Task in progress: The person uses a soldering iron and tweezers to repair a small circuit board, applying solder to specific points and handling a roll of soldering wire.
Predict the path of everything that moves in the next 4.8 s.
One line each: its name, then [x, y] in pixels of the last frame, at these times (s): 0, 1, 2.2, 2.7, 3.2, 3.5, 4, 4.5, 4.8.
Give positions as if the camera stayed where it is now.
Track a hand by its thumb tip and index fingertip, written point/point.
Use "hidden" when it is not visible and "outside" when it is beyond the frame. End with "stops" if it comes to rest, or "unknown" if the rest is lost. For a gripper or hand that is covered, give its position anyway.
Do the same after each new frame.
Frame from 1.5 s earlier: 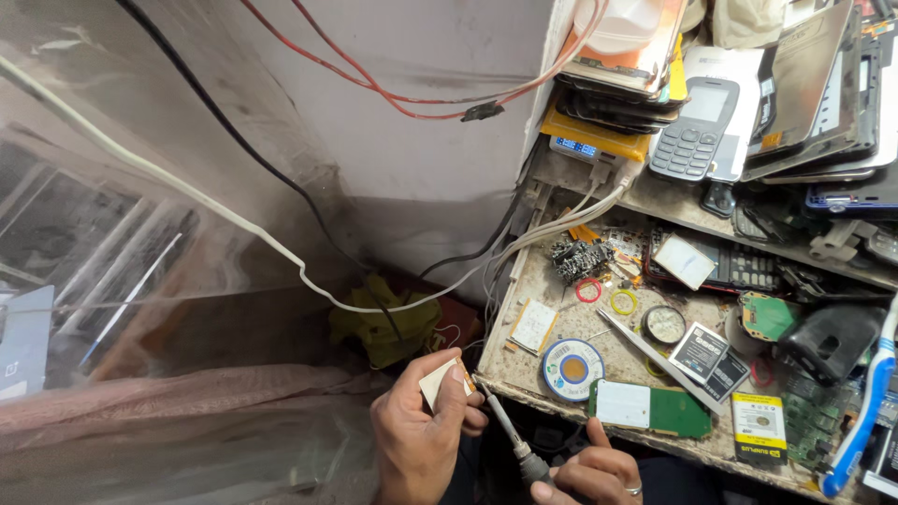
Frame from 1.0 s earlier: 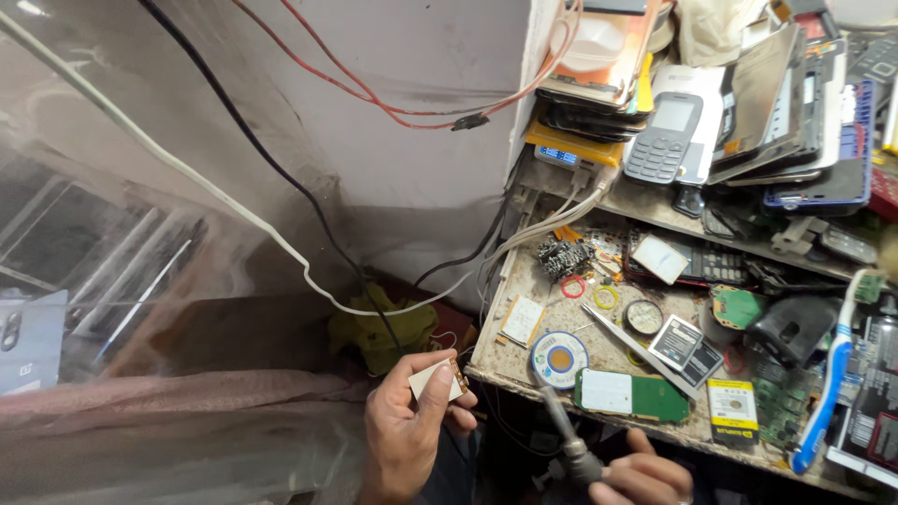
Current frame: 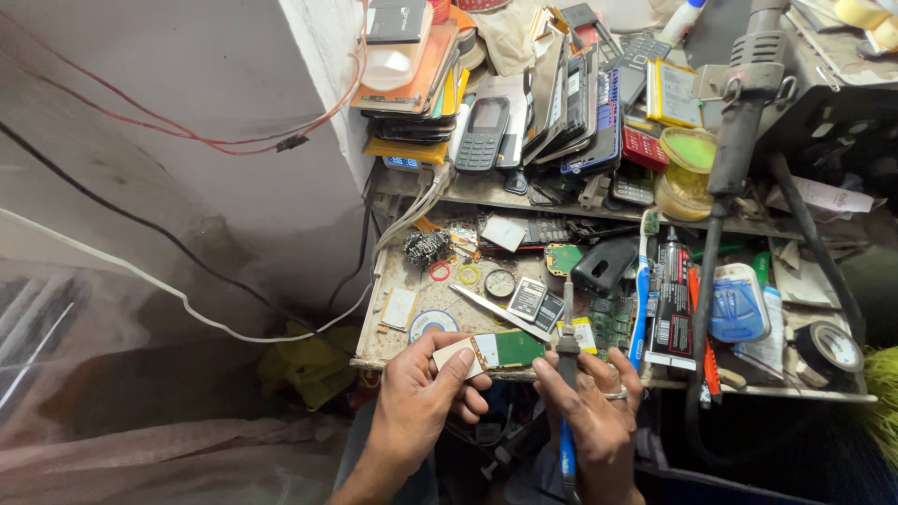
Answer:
blue-handled soldering iron: [567, 358] [563, 295] [597, 369] [582, 420] stops
small phone LCD screen: [457, 358] [465, 350] [526, 347] stops
green circuit board with white keypad area: [505, 349] [501, 351] [524, 347] stops
left hand: [466, 354]/[476, 344] [474, 356]/[479, 336] [525, 368]/[530, 335] stops
right hand: [537, 381]/[540, 357] [543, 325]/[543, 301] [561, 384]/[574, 375] [589, 448]/[603, 422] [576, 437]/[594, 431] stops

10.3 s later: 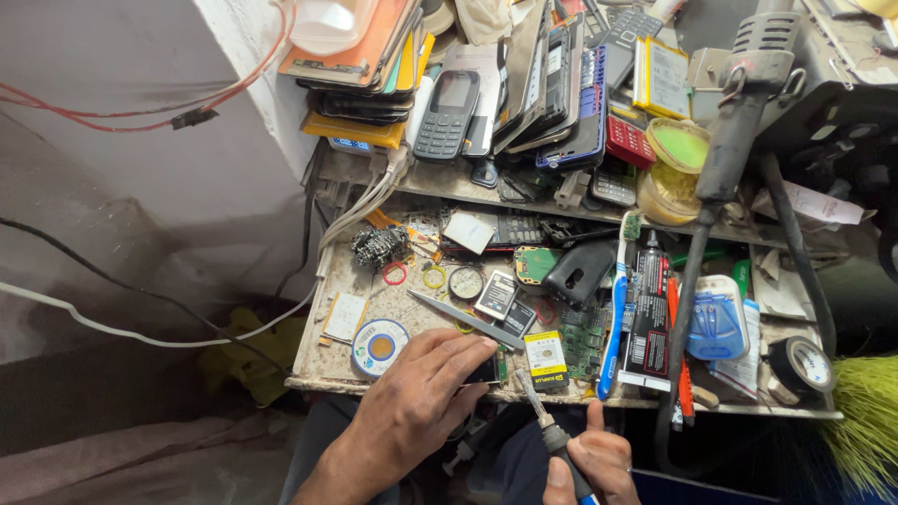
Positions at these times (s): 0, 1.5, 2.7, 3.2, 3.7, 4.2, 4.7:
right hand: [560, 453]/[575, 445] [556, 457]/[574, 450] [547, 453]/[565, 447] [546, 455]/[562, 447] [544, 456]/[561, 448] stops

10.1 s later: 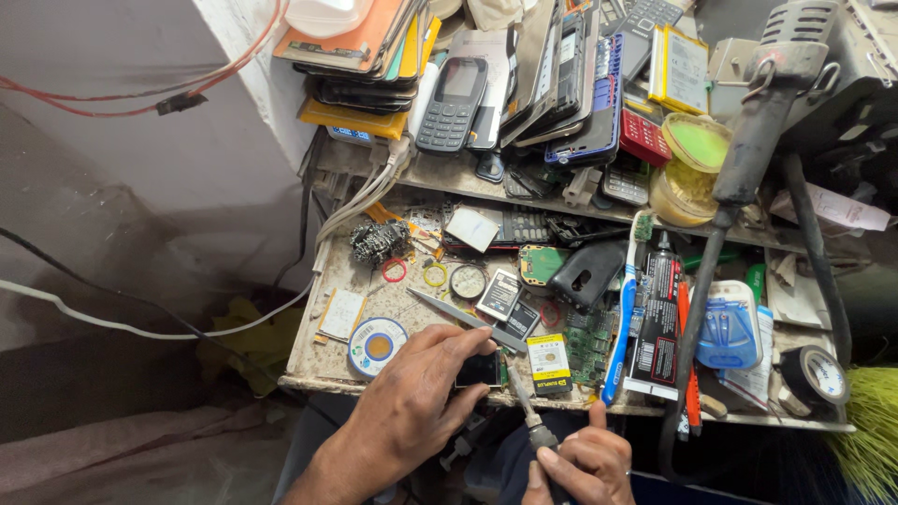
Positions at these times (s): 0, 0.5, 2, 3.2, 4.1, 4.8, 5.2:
blue-handled soldering iron: [542, 438] [540, 436] [544, 440] [560, 446] [615, 460] [620, 467] [589, 450]
metal tweezers: [469, 318] [469, 318] [469, 318] [469, 318] [479, 329] [432, 272] [376, 224]
left hand: [480, 393]/[488, 330] [480, 393]/[488, 330] [480, 393]/[489, 330] [483, 396]/[490, 321] [439, 333]/[439, 317] [418, 290]/[428, 280] [394, 261]/[399, 258]
right hand: [536, 458]/[543, 452] [535, 457]/[541, 450] [540, 458]/[548, 452] [560, 459]/[570, 455] [615, 477]/[633, 476] [618, 481]/[641, 480] [587, 470]/[609, 463]

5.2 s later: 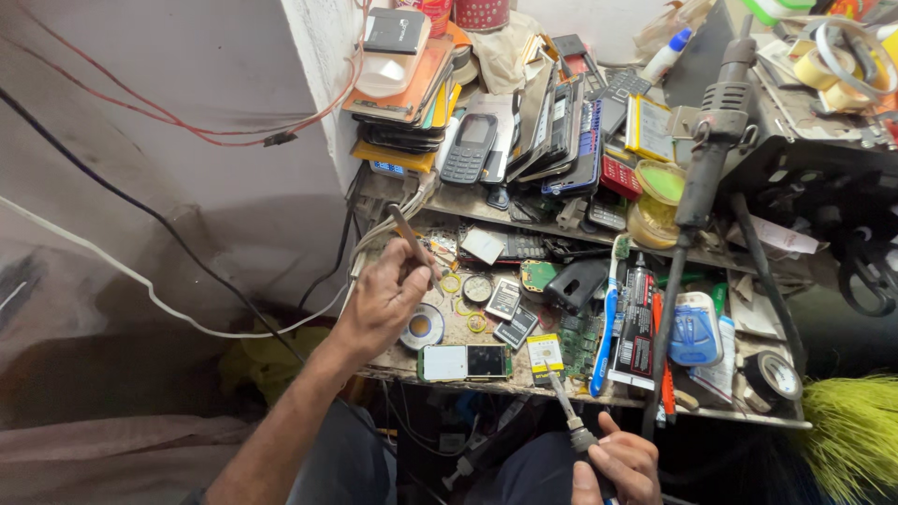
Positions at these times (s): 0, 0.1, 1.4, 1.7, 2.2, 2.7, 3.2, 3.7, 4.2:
blue-handled soldering iron: [582, 438] [580, 437] [442, 281] [455, 269] [449, 262] [376, 272] [489, 208] [568, 306] [563, 365]
metal tweezers: [413, 241] [409, 246] [401, 308] [401, 311] [332, 303] [188, 342] [361, 321] [359, 309] [405, 267]
blue and white solder wire spool: [421, 325] [421, 325] [421, 325] [407, 322] [350, 310] [233, 341] [371, 317] [375, 306] hidden
left hand: [428, 268]/[431, 267] [431, 272]/[430, 268] [405, 344]/[397, 296] [411, 343]/[389, 298] [351, 333]/[309, 289] [236, 371]/[167, 330] [370, 340]/[343, 295] [380, 330]/[353, 276] [404, 259]/[424, 277]
right hand: [582, 456]/[599, 446] [580, 454]/[598, 444] [456, 318]/[430, 296] [463, 308]/[444, 289] [423, 305]/[428, 284] [370, 329]/[365, 296] [459, 251]/[480, 219] [515, 333]/[541, 320] [526, 390]/[541, 376]

